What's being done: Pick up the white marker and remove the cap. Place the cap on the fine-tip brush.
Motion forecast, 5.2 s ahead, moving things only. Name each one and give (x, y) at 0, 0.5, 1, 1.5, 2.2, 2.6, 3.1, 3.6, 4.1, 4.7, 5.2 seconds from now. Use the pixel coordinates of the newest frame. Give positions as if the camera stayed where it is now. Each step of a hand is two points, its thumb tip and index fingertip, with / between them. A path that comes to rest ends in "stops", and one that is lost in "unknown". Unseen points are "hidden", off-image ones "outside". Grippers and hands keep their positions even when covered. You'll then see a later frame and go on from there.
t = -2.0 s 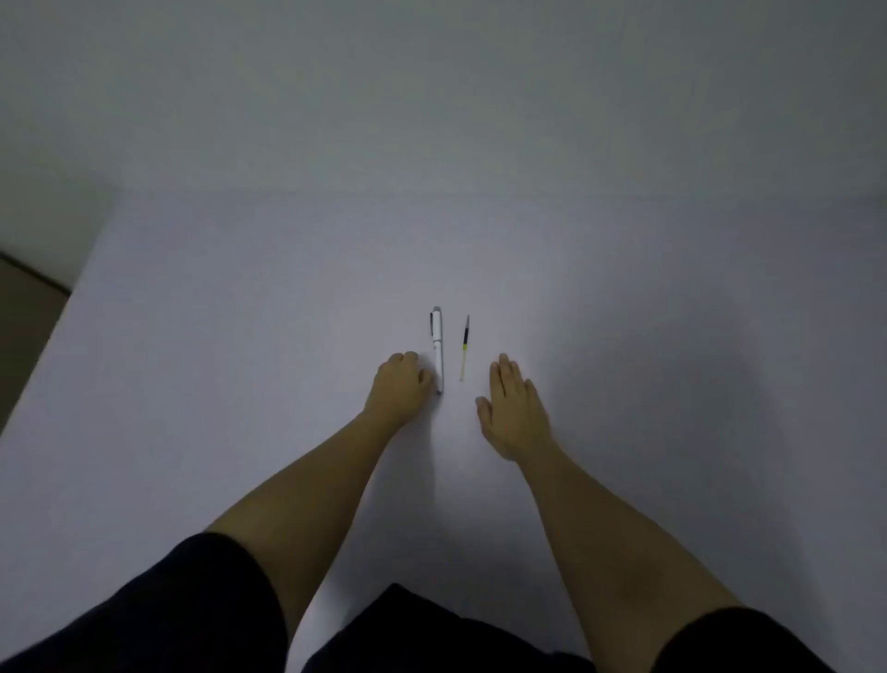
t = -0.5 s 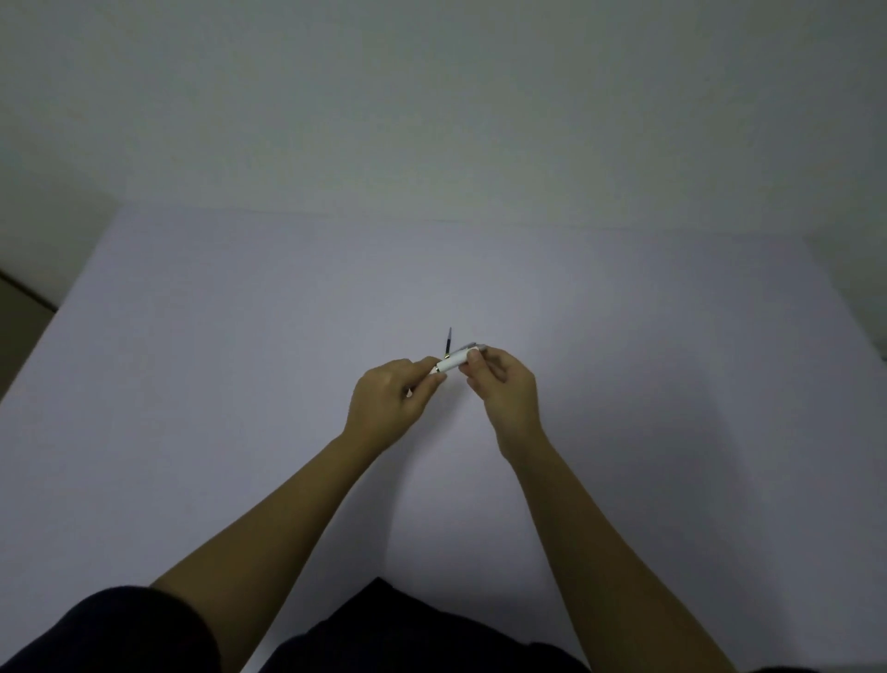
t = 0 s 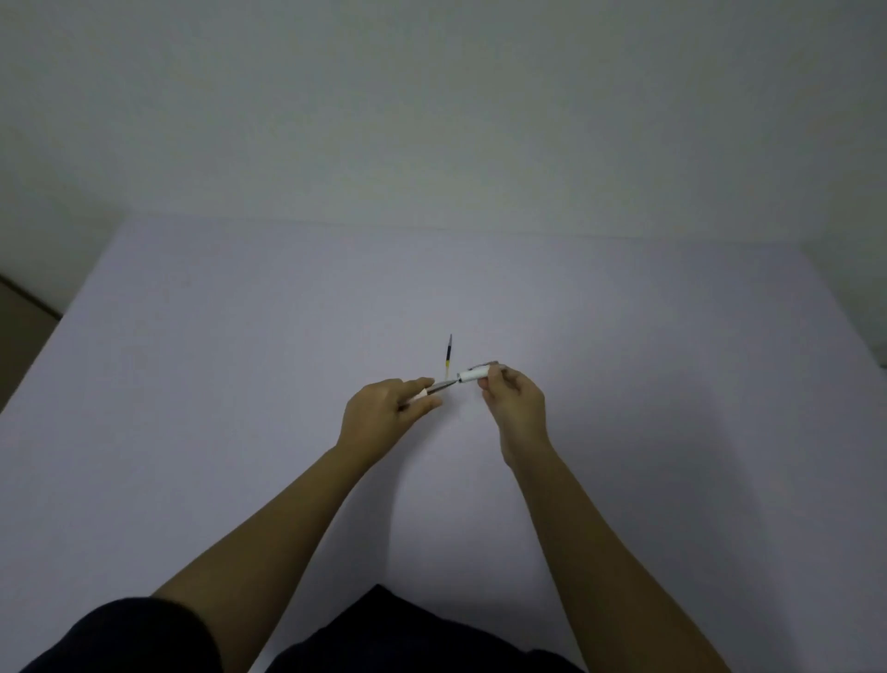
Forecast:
white pen barrel: (413, 398) (411, 384) (406, 380) (422, 371) (435, 367) (433, 364) (429, 364) (431, 351) (430, 347) stops
white pen cap with clip: (477, 372) (466, 407) (472, 411) stops
silver conical pen tip section: (442, 386) (435, 373) (429, 367) (456, 368) (470, 367) (474, 357) (466, 361) (476, 346) (475, 340) (470, 345) (476, 335)
left hand: (435, 394)/(430, 376) (429, 378)/(424, 365) (420, 375)/(418, 365) (429, 370)/(431, 360) (441, 373)/(441, 363) (442, 364)/(443, 359) (431, 365)/(436, 365) (432, 353)/(440, 351) (434, 347)/(419, 360) (434, 351)/(423, 359) (431, 347)/(423, 353)
right hand: (490, 368)/(481, 368) (476, 393)/(479, 391) (482, 388)/(491, 384) (462, 350)/(464, 364) (464, 360)/(460, 369) (457, 361)/(460, 351) (461, 355)/(458, 361) (472, 347)/(458, 339) (461, 345)/(463, 334) (461, 336)/(471, 350) (457, 341)/(465, 323)

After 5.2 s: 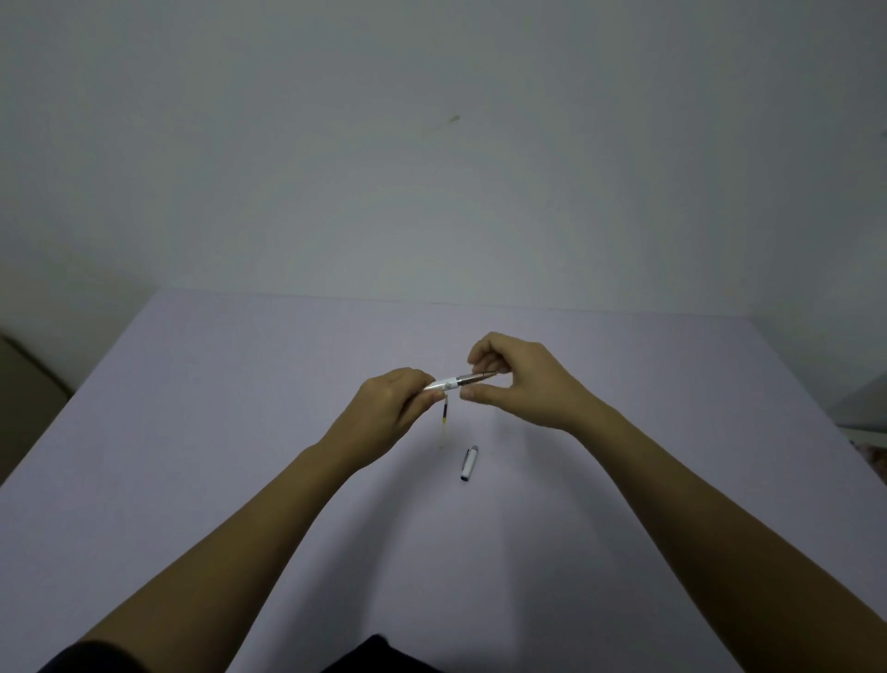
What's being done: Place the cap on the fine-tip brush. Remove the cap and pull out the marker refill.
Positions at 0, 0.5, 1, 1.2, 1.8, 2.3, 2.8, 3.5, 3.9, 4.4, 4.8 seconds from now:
white pen barrel: (435, 387) (435, 390) (438, 394) (431, 393) (427, 393) (433, 399) (433, 389) (418, 395) (421, 356) (410, 357) (399, 369)
silver conical pen tip section: (475, 377) (480, 375) (485, 375) (493, 354) (490, 439) (480, 465) stops
white refill with black tip: hidden hidden hidden (456, 378) (443, 378) (448, 385) (449, 375) (474, 376) (461, 416) stops
left hand: (437, 390)/(430, 397) (432, 392)/(440, 396) (430, 394)/(436, 404) (421, 395)/(428, 412) (417, 395)/(426, 413) (424, 403)/(431, 416) (422, 393)/(430, 406) (410, 395)/(417, 406) (413, 358)/(418, 367) (404, 360)/(409, 368) (392, 372)/(397, 381)
right hand: (460, 383)/(466, 369) (470, 377)/(470, 373) (477, 378)/(471, 377) (488, 363)/(491, 345) (485, 445)/(494, 436) (481, 470)/(488, 465) (477, 407)/(472, 405) (476, 368)/(478, 372) (460, 403)/(465, 406) (457, 400)/(465, 408) (437, 410)/(451, 412)

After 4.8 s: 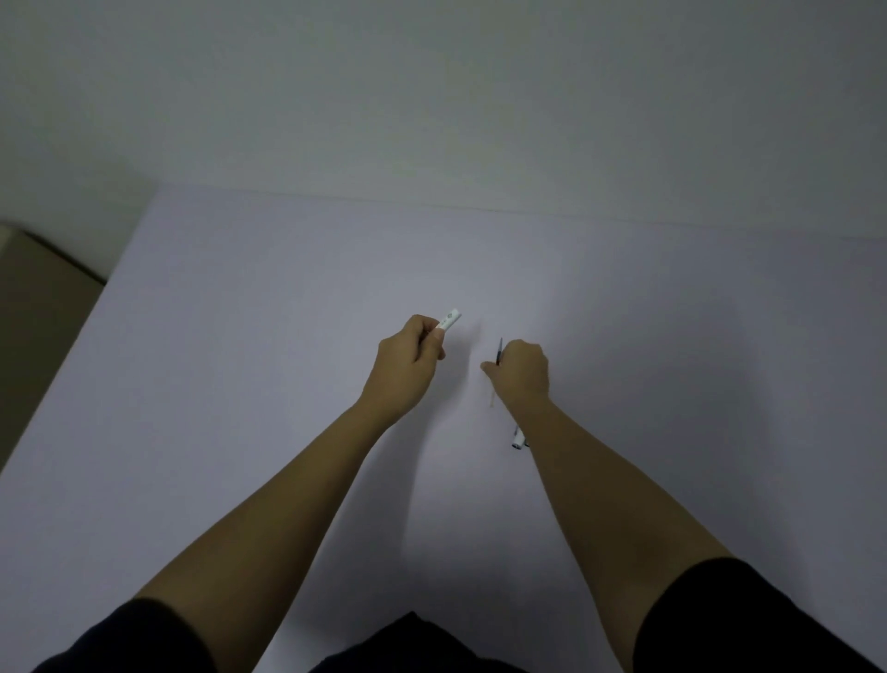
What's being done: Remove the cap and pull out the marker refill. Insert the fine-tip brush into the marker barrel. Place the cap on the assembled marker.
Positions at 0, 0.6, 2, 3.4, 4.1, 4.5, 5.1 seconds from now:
white pen barrel: (445, 323) (431, 328) (486, 338) (475, 340) (481, 377) (484, 388) (503, 387)
silver conical pen tip section: (533, 431) (533, 431) (533, 431) (546, 434) (594, 345) (591, 351) (575, 364)
black and yellow fine-tip refill: (496, 369) (505, 317) (524, 300) (494, 324) (506, 354) (509, 363) (531, 362)
left hand: (436, 329)/(442, 338) (423, 332)/(430, 341) (473, 343)/(485, 350) (464, 345)/(474, 351) (472, 380)/(479, 387) (473, 390)/(481, 396) (493, 388)/(503, 392)
right hand: (489, 362)/(506, 363) (502, 316)/(504, 315) (555, 298)/(543, 301) (546, 433)/(553, 426) (604, 344)/(606, 336) (599, 348)/(601, 339) (578, 361)/(583, 347)

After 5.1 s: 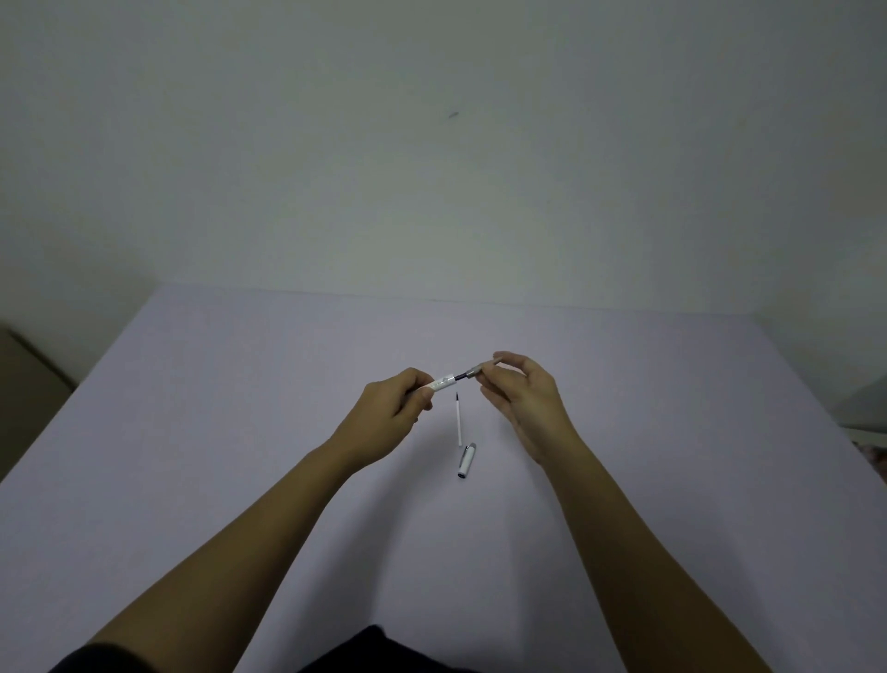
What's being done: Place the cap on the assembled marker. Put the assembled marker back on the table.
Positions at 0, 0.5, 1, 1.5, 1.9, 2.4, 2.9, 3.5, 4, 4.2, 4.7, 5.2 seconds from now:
white pen barrel: (435, 386) (430, 384) (426, 383) (423, 375) (424, 374) (431, 379) (428, 375) (429, 375) (429, 373) (425, 375) (406, 372) (416, 384)
silver conical pen tip section: (482, 368) (465, 375) (462, 375) (462, 367) (461, 365) (467, 373) (465, 367) (465, 370) (464, 367) (461, 366) (440, 353) (450, 365)
left hand: (428, 386)/(436, 391) (419, 386)/(425, 387) (415, 383)/(424, 385) (413, 376)/(422, 380) (414, 374)/(423, 378) (421, 380)/(430, 381) (416, 378)/(429, 379) (419, 378)/(431, 378) (418, 375)/(427, 375) (412, 378)/(421, 375) (398, 375)/(407, 376) (407, 388)/(416, 387)
right hand: (484, 364)/(486, 356) (461, 361)/(462, 381) (462, 365)/(463, 375) (459, 366)/(459, 351) (457, 372)/(458, 357) (463, 368)/(464, 371) (461, 371)/(463, 367) (464, 357)/(470, 377) (463, 358)/(462, 370) (465, 355)/(457, 358) (479, 442)/(484, 442) (479, 430)/(475, 445)

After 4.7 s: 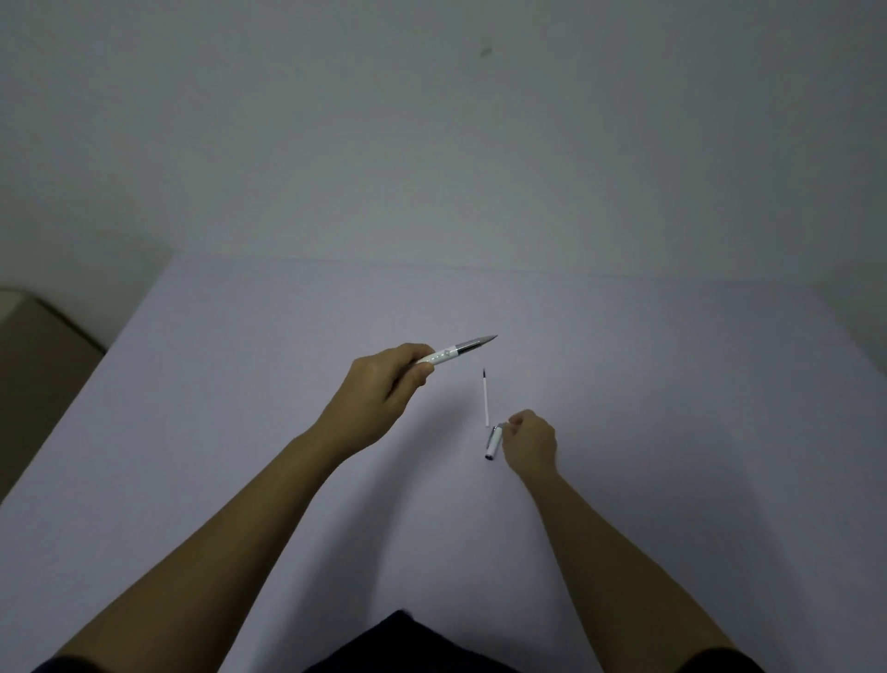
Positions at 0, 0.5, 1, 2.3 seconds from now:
white pen barrel: (434, 358) (444, 369) (431, 382) (452, 379)
white pen cap with clip: (495, 441) (504, 426) (520, 357) (462, 348)
silver conical pen tip section: (474, 344) (482, 358) (469, 370) hidden
left hand: (424, 361)/(435, 362) (434, 373)/(444, 372) (424, 386)/(435, 385) (453, 384)/(442, 404)
right hand: (509, 424)/(514, 424) (509, 412)/(504, 426) (526, 354)/(527, 349) (501, 377)/(506, 363)

